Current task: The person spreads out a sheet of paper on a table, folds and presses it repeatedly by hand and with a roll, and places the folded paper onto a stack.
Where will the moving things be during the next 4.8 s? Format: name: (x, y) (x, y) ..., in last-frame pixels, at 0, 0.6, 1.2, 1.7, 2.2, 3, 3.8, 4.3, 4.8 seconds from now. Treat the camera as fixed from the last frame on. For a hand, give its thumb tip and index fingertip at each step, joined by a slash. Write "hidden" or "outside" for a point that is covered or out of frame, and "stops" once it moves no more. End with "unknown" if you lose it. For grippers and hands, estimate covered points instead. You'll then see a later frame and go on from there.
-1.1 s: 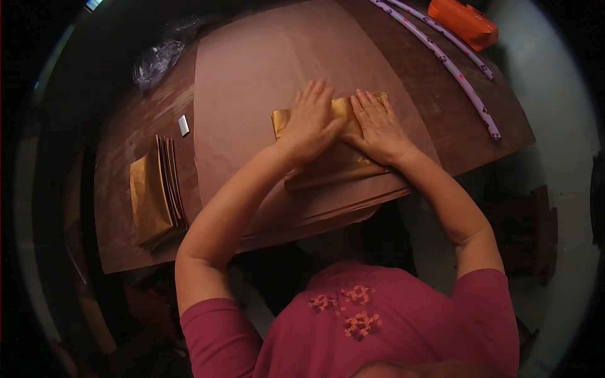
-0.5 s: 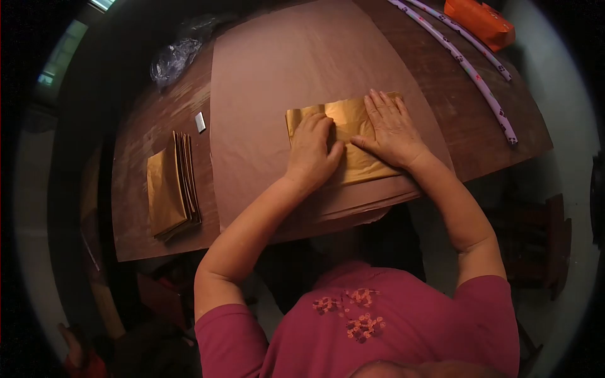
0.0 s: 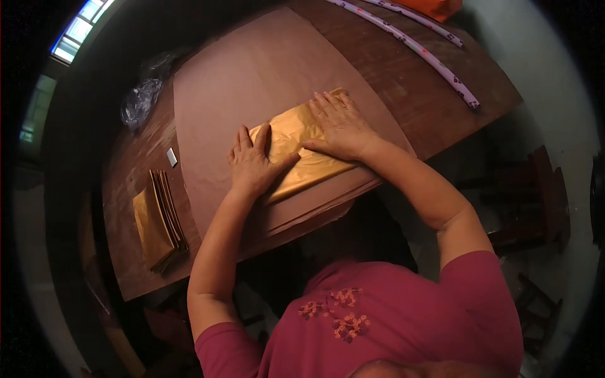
folded gold paper sheet: (301, 146) (301, 146) (305, 135) (300, 128) stops
purple patterned paper roll: (416, 47) (416, 47) (363, 82) (298, 135) (322, 108) (379, 77) (372, 77) (312, 136) (268, 207)
left hand: (293, 156)/(264, 126) (288, 171)/(276, 135) (295, 168)/(271, 136) (298, 174)/(252, 132) (297, 176)/(253, 135) (284, 159)/(254, 130) (263, 198)/(250, 171) (327, 120)/(314, 114) (331, 123)/(311, 118)
right hand: (306, 142)/(314, 99) (378, 52)/(381, 37) (375, 105)/(376, 91) (311, 145)/(306, 126) (338, 121)/(335, 110) (358, 108)/(358, 83) (376, 88)/(379, 76) (329, 153)/(325, 135) (286, 218)/(284, 213)

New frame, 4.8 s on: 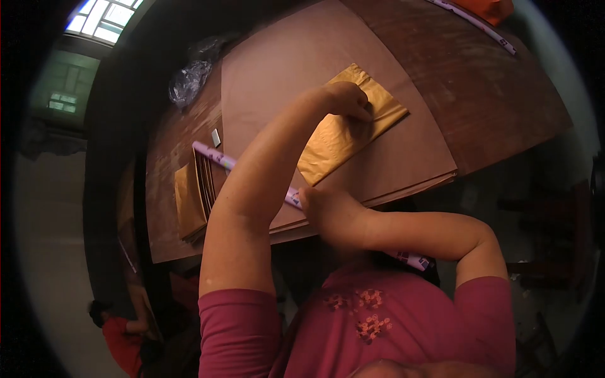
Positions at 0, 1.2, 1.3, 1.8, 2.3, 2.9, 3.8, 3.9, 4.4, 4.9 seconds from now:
folded gold paper sheet: (345, 125) (335, 118) (332, 119) (219, 123) (190, 196) (192, 200) (174, 203) stops
purple patterned paper roll: (298, 198) (441, 66) (439, 63) (436, 55) stops
left hand: (370, 121)/(352, 113) (325, 167)/(323, 162) (321, 169)/(319, 170) (174, 145)/(179, 144) (174, 213)/(175, 215) (176, 222)/(178, 224) (209, 205)/(178, 202) (211, 207)/(182, 202) (205, 205)/(180, 201) (174, 208)/(175, 211)
right hand: (312, 212)/(312, 206) (440, 75)/(446, 57) (445, 75)/(445, 56) (497, 81)/(497, 71) (494, 96)/(497, 86) stops

